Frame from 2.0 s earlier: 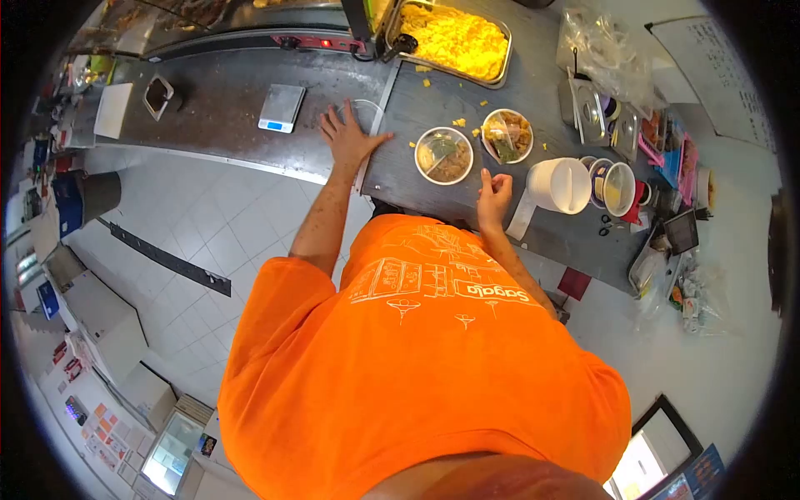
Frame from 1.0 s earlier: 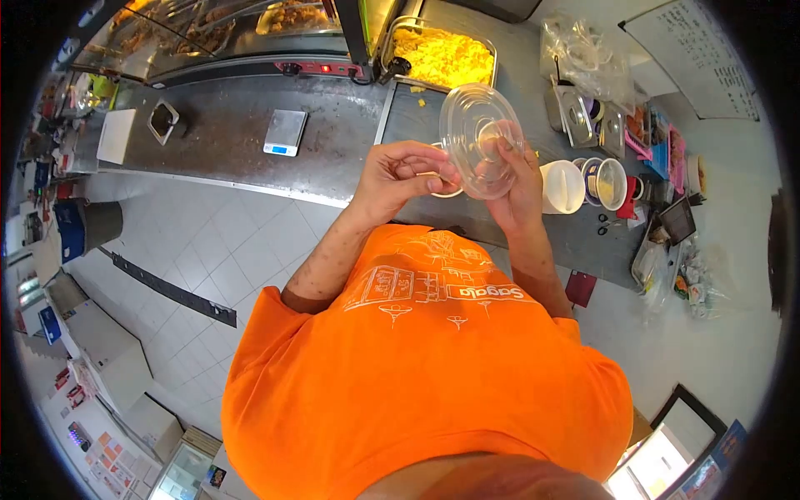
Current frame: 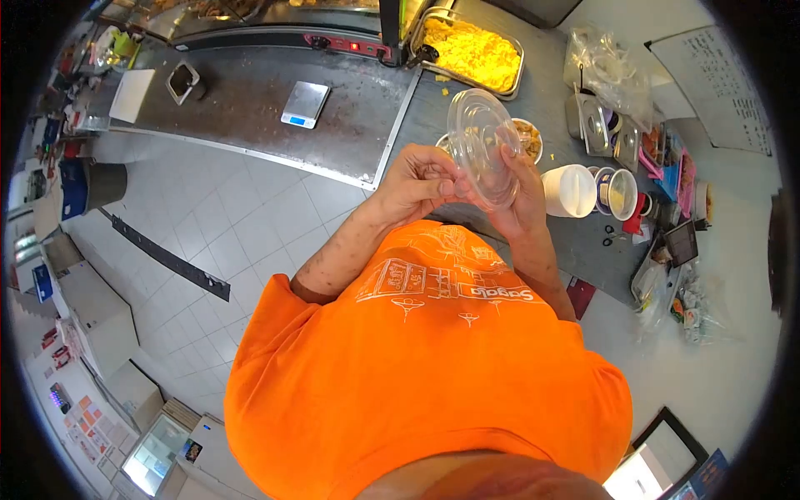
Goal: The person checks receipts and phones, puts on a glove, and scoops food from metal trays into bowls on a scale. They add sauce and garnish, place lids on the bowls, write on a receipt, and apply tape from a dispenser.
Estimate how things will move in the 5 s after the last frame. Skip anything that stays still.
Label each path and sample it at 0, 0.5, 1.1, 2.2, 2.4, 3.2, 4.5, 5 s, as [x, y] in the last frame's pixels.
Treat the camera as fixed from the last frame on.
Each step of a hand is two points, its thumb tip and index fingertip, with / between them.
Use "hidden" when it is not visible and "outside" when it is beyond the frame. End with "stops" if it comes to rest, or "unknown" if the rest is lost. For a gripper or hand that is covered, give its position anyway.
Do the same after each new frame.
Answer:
clear plastic lid: [482, 147] [479, 147] [470, 159] [461, 145] [461, 143] [464, 141] [465, 102] [430, 132]
clear plastic lid: [485, 147] [481, 147] [473, 160] [463, 144] [464, 142] [466, 140] [471, 101] [535, 113]
left hand: [444, 185]/[455, 174] [447, 184]/[456, 173] [459, 168]/[465, 160] [490, 193]/[488, 177] [495, 193]/[491, 176] [496, 188]/[497, 172] [483, 163]/[485, 159] [416, 134]/[417, 139]
right hand: [505, 148]/[494, 130] [502, 148]/[490, 129] [476, 189]/[481, 145] [497, 197]/[493, 166] [499, 197]/[494, 167] [503, 187]/[495, 162] [499, 168]/[502, 161] [559, 132]/[561, 140]

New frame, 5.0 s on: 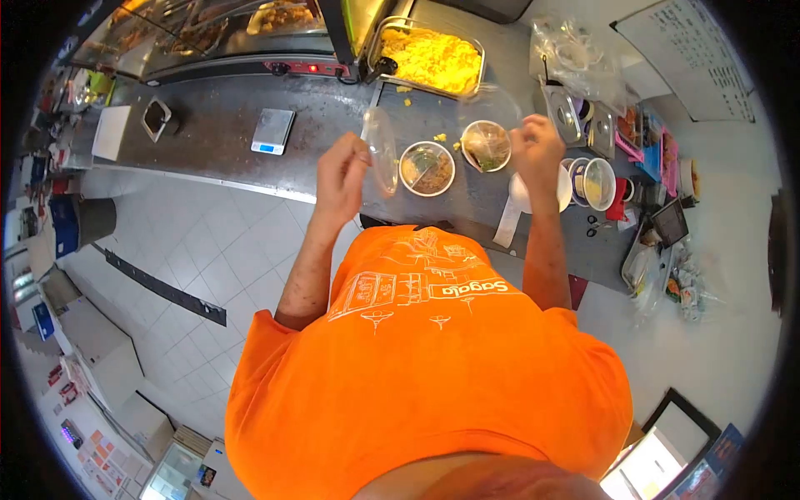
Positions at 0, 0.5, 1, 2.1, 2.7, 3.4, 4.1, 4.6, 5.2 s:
clear plastic lid: [380, 152] [404, 142] [408, 151] [402, 153] [412, 140] [428, 166] hidden hidden hidden
clear plastic lid: [490, 115] [486, 142] [487, 140] [485, 139] [484, 135] [483, 130] [481, 132] [485, 136] [458, 141]
white bowl of food: [486, 146] [486, 146] [486, 146] [486, 146] [486, 146] [486, 146] [480, 134] [484, 137] [457, 143]
left hand: [366, 156]/[367, 161] [379, 142]/[383, 151] [380, 146]/[382, 156] [374, 142]/[377, 151] [381, 143]/[387, 148] [404, 161]/[402, 166] [385, 176]/[384, 184] [366, 185]/[370, 193] [335, 185]/[343, 188]
right hand: [517, 132]/[521, 140] [470, 172]/[475, 162] [463, 156]/[474, 120] [468, 162]/[468, 130] unknown

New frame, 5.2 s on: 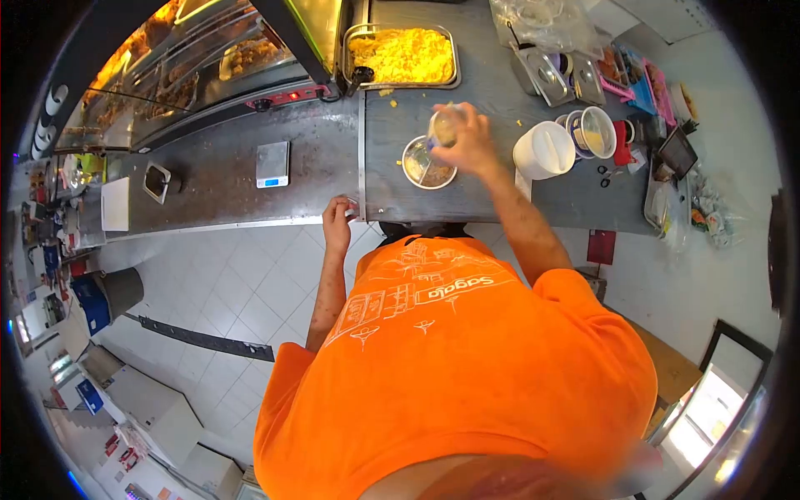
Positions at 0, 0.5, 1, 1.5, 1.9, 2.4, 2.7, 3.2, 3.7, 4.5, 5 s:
clear plastic lid: hidden [446, 158] [477, 190] [595, 239] [625, 208] stops
clear plastic lid: [450, 127] [434, 160] [437, 168] [579, 211] [597, 195] [612, 196] stops
white bowl of food: [450, 130] [434, 161] [437, 169] [579, 212] [597, 196] [612, 197] stops
white bowl of food: [429, 164] [429, 164] [425, 174] [563, 216] hidden hidden hidden hidden hidden [575, 194] [575, 194]
left hand: [345, 200]/[354, 201] [403, 165]/[401, 171] [435, 171]/[426, 156] [578, 212]/[560, 194] [598, 197]/[573, 174] [609, 223]/[613, 189] [610, 224]/[616, 187] [605, 223]/[620, 197] [604, 221]/[617, 188] [608, 211]/[612, 187] [604, 215]/[605, 174]
right hand: [436, 152]/[440, 110] [466, 158]/[461, 143] [477, 168]/[460, 179] [598, 218]/[585, 225] [636, 200]/[635, 201] [640, 158]/[635, 158] [631, 171]/[630, 172] [612, 213]/[608, 218] [624, 218]/[621, 219] [620, 187]/[619, 183] [639, 160]/[632, 160]

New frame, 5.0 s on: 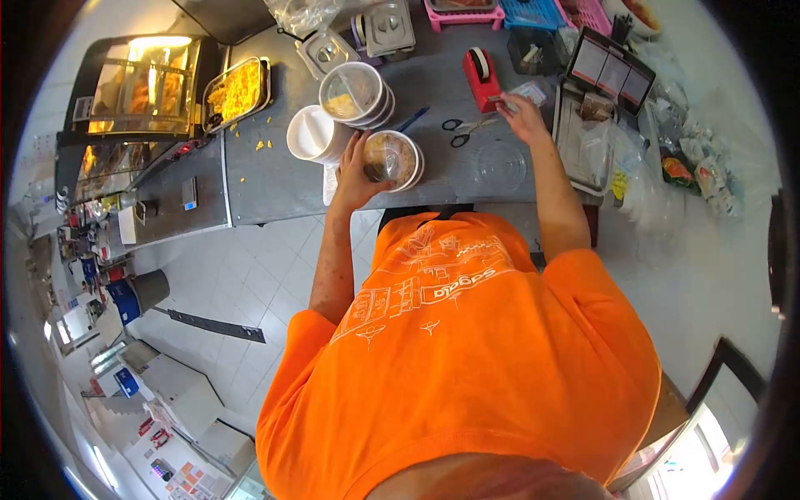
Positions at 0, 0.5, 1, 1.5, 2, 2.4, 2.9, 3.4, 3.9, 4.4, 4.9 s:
clear plastic lid: [389, 160] [388, 160] [388, 161] [390, 156] [391, 155] [389, 156] [391, 152] [339, 84] stops
white bowl of food: [390, 161] [388, 161] [388, 163] [390, 157] [391, 157] [390, 157] [392, 153] [341, 86] stops
left hand: [393, 186]/[370, 135] [388, 179]/[357, 160] [387, 178]/[356, 158] [377, 162]/[352, 137] [369, 165]/[366, 155] [367, 164]/[368, 157] [361, 160]/[357, 147] [330, 120]/[319, 111] [425, 179]/[397, 143] [430, 196]/[417, 157] [429, 198]/[417, 157]
right hand: [503, 93]/[498, 97] [420, 140]/[424, 142] [424, 153]/[416, 148] [489, 83]/[488, 90] [468, 113]/[471, 119] [427, 125]/[435, 113] [413, 137]/[416, 151] [404, 55]/[404, 65] [492, 80]/[493, 85] [500, 115]/[501, 116] [436, 171]/[443, 176]

